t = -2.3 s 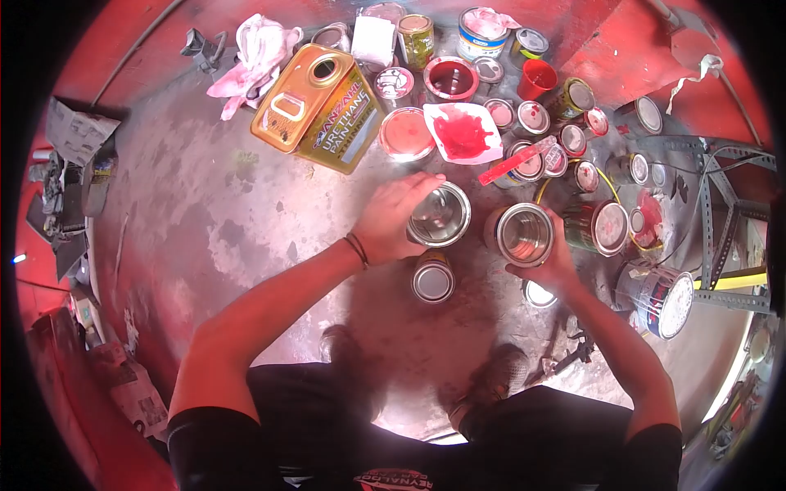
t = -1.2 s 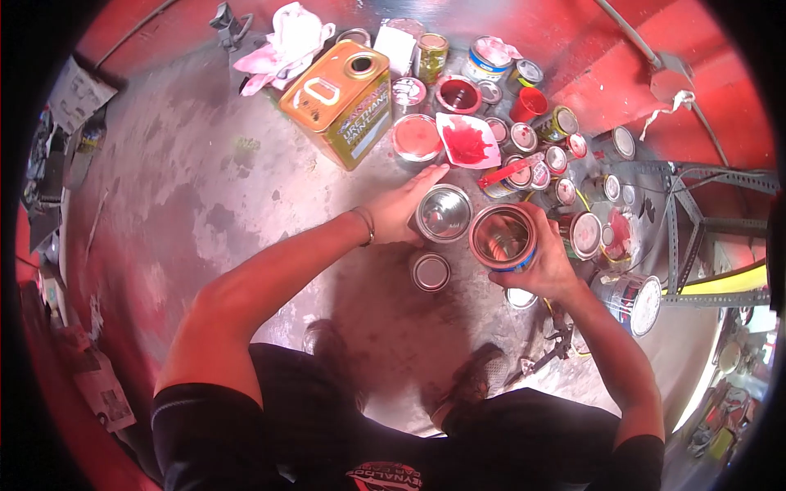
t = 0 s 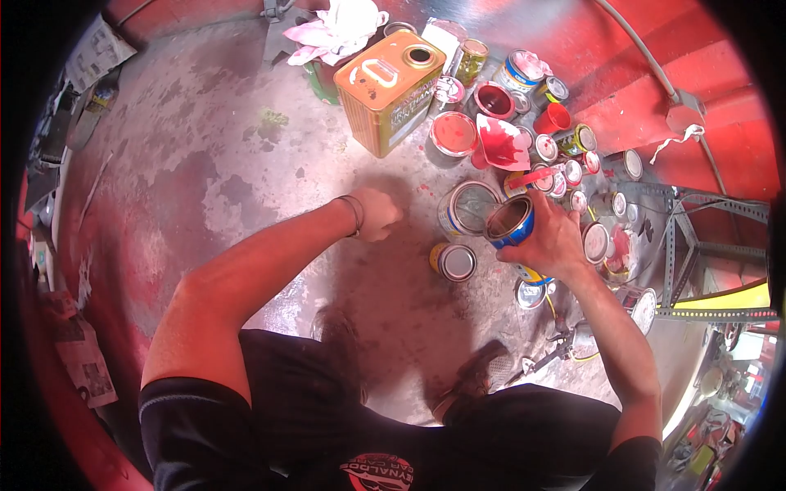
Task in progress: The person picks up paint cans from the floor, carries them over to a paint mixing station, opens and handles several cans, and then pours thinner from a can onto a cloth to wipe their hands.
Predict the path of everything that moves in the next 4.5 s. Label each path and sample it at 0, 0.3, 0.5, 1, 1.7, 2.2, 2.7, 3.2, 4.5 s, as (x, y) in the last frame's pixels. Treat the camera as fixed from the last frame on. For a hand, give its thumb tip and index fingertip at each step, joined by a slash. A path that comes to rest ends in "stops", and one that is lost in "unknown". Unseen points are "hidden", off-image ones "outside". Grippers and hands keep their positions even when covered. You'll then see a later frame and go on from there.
larger blue-labelled paint can: (512, 222) (513, 221) (517, 221) (527, 245) (532, 235) stops
larger round metal lid: (531, 293) (531, 293) (531, 293) (531, 293) (531, 293) (537, 303) (561, 245) (548, 238) (548, 230)
left hand: (384, 232)/(385, 223) (387, 234)/(387, 223) (389, 233)/(389, 222) (382, 234)/(384, 223) (383, 244)/(386, 231) (379, 238)/(385, 227) (378, 240)/(383, 228) (455, 278)/(480, 263) (459, 267)/(471, 234)
right hand: (507, 254)/(529, 191) (505, 253)/(528, 190) (505, 253)/(530, 193) (517, 271)/(544, 222) (520, 282)/(552, 238) (531, 318)/(537, 282) (544, 264)/(565, 240) (534, 255)/(554, 234) (456, 286)/(465, 245)

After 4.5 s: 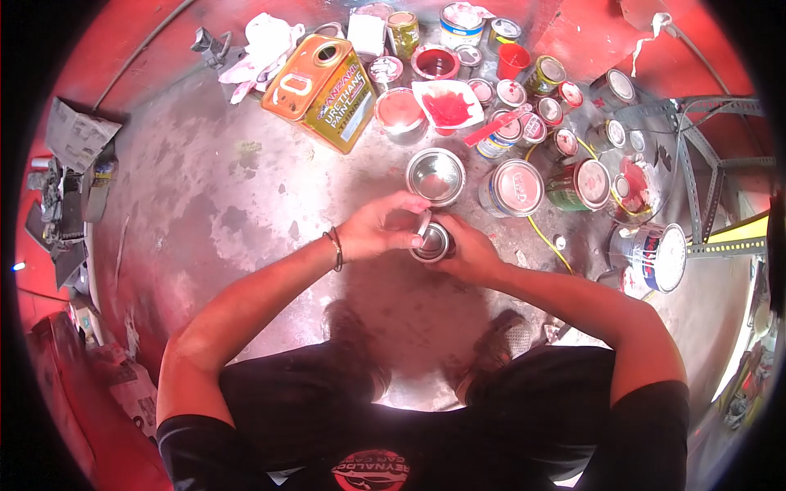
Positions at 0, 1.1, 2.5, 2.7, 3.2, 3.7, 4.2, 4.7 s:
small blue and yellow can: (431, 243) (474, 185) (467, 175) (475, 175) (467, 184) (471, 193) (504, 268) (544, 252)
small round metal lid: (424, 225) (373, 243) (375, 243) (379, 245) (375, 248) (387, 218) (504, 262) (548, 252)
left hand: (419, 242)/(428, 205) (362, 264)/(375, 240) (366, 262)/(377, 236) (369, 265)/(380, 239) (367, 269)/(376, 244) (389, 241)/(396, 203) (493, 285)/(516, 251) (516, 245)/(541, 218)
right hand: (430, 262)/(431, 217) (467, 212)/(477, 158) (453, 200)/(468, 148) (459, 203)/(477, 152) (455, 209)/(481, 170) (455, 220)/(473, 174) (490, 287)/(507, 235) (537, 271)/(553, 229)

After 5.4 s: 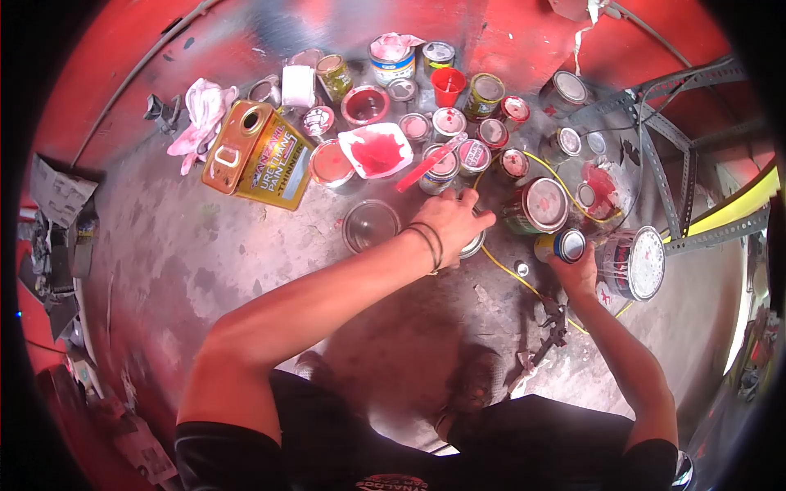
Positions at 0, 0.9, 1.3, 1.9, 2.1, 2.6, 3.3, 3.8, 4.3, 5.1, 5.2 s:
larger blue-labelled paint can: (467, 243) (467, 243) (430, 228) (399, 236) (387, 236) (376, 235) (434, 241) (473, 231) (494, 239) (483, 233) (481, 233)
larger round metal lid: (468, 238) (362, 174) (282, 312) (304, 316) (299, 318) (296, 322) (347, 316) (408, 304) (494, 234) (486, 229) (485, 229)
left hand: (449, 260)/(485, 218) (378, 222)/(368, 147) (291, 340)/(291, 295) (302, 344)/(312, 297) (297, 345)/(307, 298) (294, 350)/(305, 303) (353, 352)/(360, 290) (414, 333)/(423, 273) (485, 257)/(503, 204) (517, 236)/(519, 196) (499, 233)/(500, 211)
right hand: (548, 255)/(577, 239) (472, 277)/(488, 205) (431, 262)/(446, 196) (413, 265)/(415, 192) (403, 266)/(401, 189) (394, 264)/(387, 191) (428, 272)/(457, 208) (464, 259)/(496, 204) (474, 274)/(517, 208) (429, 371)/(410, 352) (423, 373)/(406, 358)

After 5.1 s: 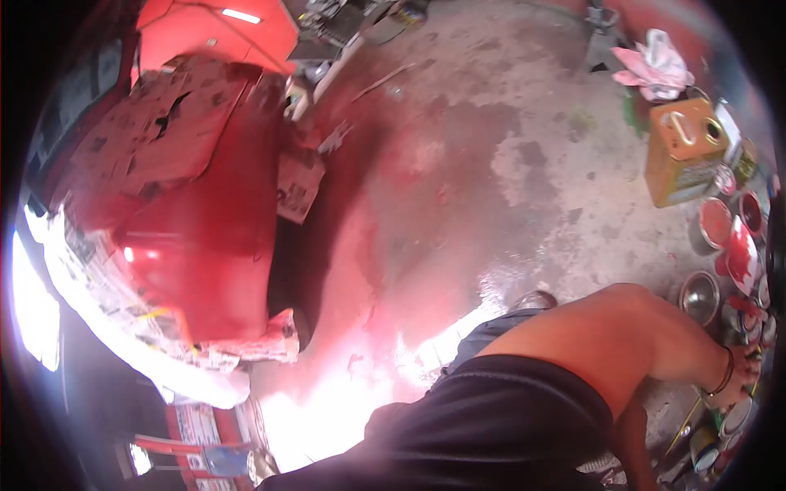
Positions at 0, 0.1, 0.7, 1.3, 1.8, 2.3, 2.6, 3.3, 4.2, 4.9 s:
pink-stained white cloth: (655, 68) (655, 68) (655, 68) (659, 64) (647, 49) (623, 16) (621, 141) (624, 125) (662, 152) (666, 183)
left hand: (718, 413)/(742, 394) (722, 400)/(734, 389) (661, 96)/(680, 119) (633, 67)/(634, 55) (689, 87)/(682, 58) outside (659, 75)/(651, 46) (580, 45)/(553, 30) (636, 105)/(644, 107) (659, 125)/(680, 117)
right hand: (603, 418)/(614, 393) (599, 414)/(607, 392) (641, 374)/(647, 352) (662, 371)/(670, 352) (665, 352)/(674, 330) (731, 270)/(740, 240) (685, 97)/(683, 75) (700, 183)/(699, 185) (683, 153)/(664, 128) (688, 169)/(694, 155)

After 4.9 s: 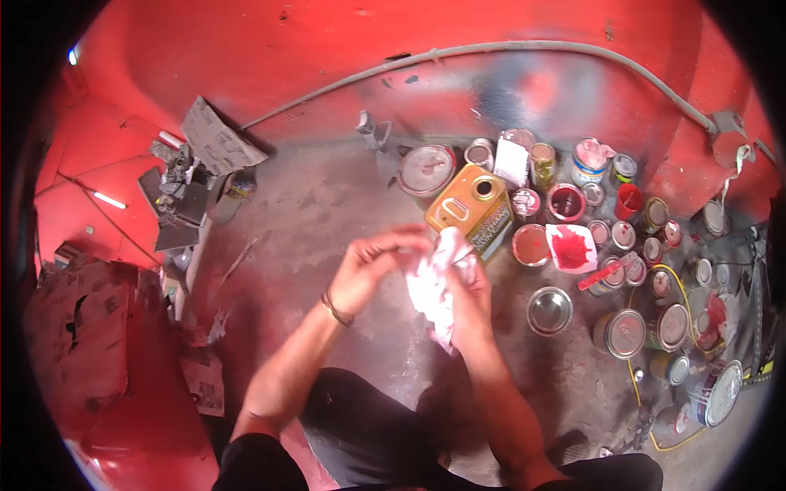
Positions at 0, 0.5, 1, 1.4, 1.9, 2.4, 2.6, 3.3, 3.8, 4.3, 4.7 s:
pink-stained white cloth: (438, 282) (467, 311) (457, 291) (449, 286) (460, 271) (454, 292) (469, 286) (356, 289) (108, 158) hidden hidden
gold rectangular thinner can: (473, 211) (461, 217) (398, 294) (354, 297) (402, 260) (442, 220) (448, 220) stops
left hand: (402, 257)/(417, 237) (472, 245)/(433, 216) (396, 322)/(368, 271) (389, 323)/(377, 267) (400, 290)/(375, 234) (446, 254)/(406, 224) (399, 255)/(399, 241) (313, 204)/(386, 188) (94, 153)/(167, 112) unknown
right hand: (447, 263)/(452, 245) (489, 282)/(478, 272) (454, 291)/(453, 272) (439, 282)/(441, 270) (450, 256)/(453, 244) (468, 256)/(471, 244) (469, 258)/(475, 245) (345, 266)/(352, 246) (110, 142)/(121, 109) unknown

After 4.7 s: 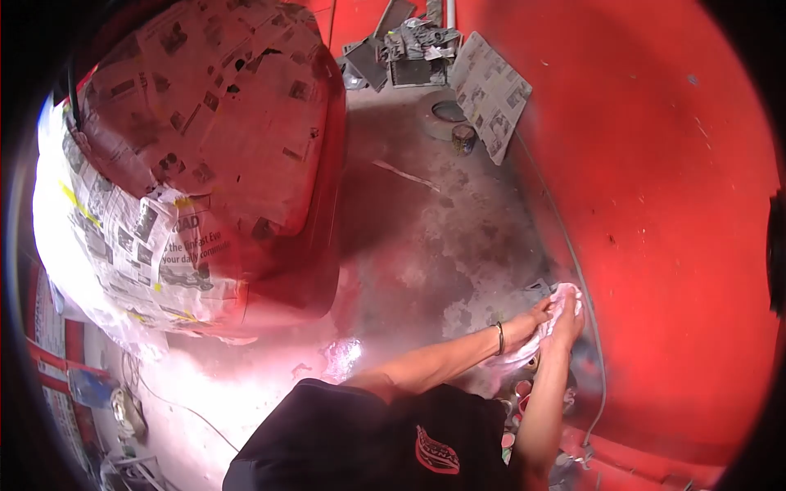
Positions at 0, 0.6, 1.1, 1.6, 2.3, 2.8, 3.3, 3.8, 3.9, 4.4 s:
pink-stained white cloth: (549, 317) (586, 236) (565, 180) (552, 119) (595, 148) (623, 195) (624, 254) (600, 276) (599, 278) (586, 291)
left hand: (555, 312)/(561, 303) (585, 214)/(591, 227) (538, 155)/(570, 171) (556, 119)/(573, 138) (594, 138)/(601, 151) (633, 204)/(633, 212) (633, 255)/(632, 272) (607, 283)/(603, 291) (603, 285)/(599, 293) (593, 293)/(580, 300)
right hand: (572, 290)/(566, 288) (592, 225)/(587, 221) (559, 169)/(558, 167) (553, 114)/(556, 114) (598, 150)/(595, 153) (638, 196)/(632, 197) (627, 261)/(643, 264) (587, 268)/(601, 276) (590, 267)/(601, 276) (586, 310)/(583, 309)

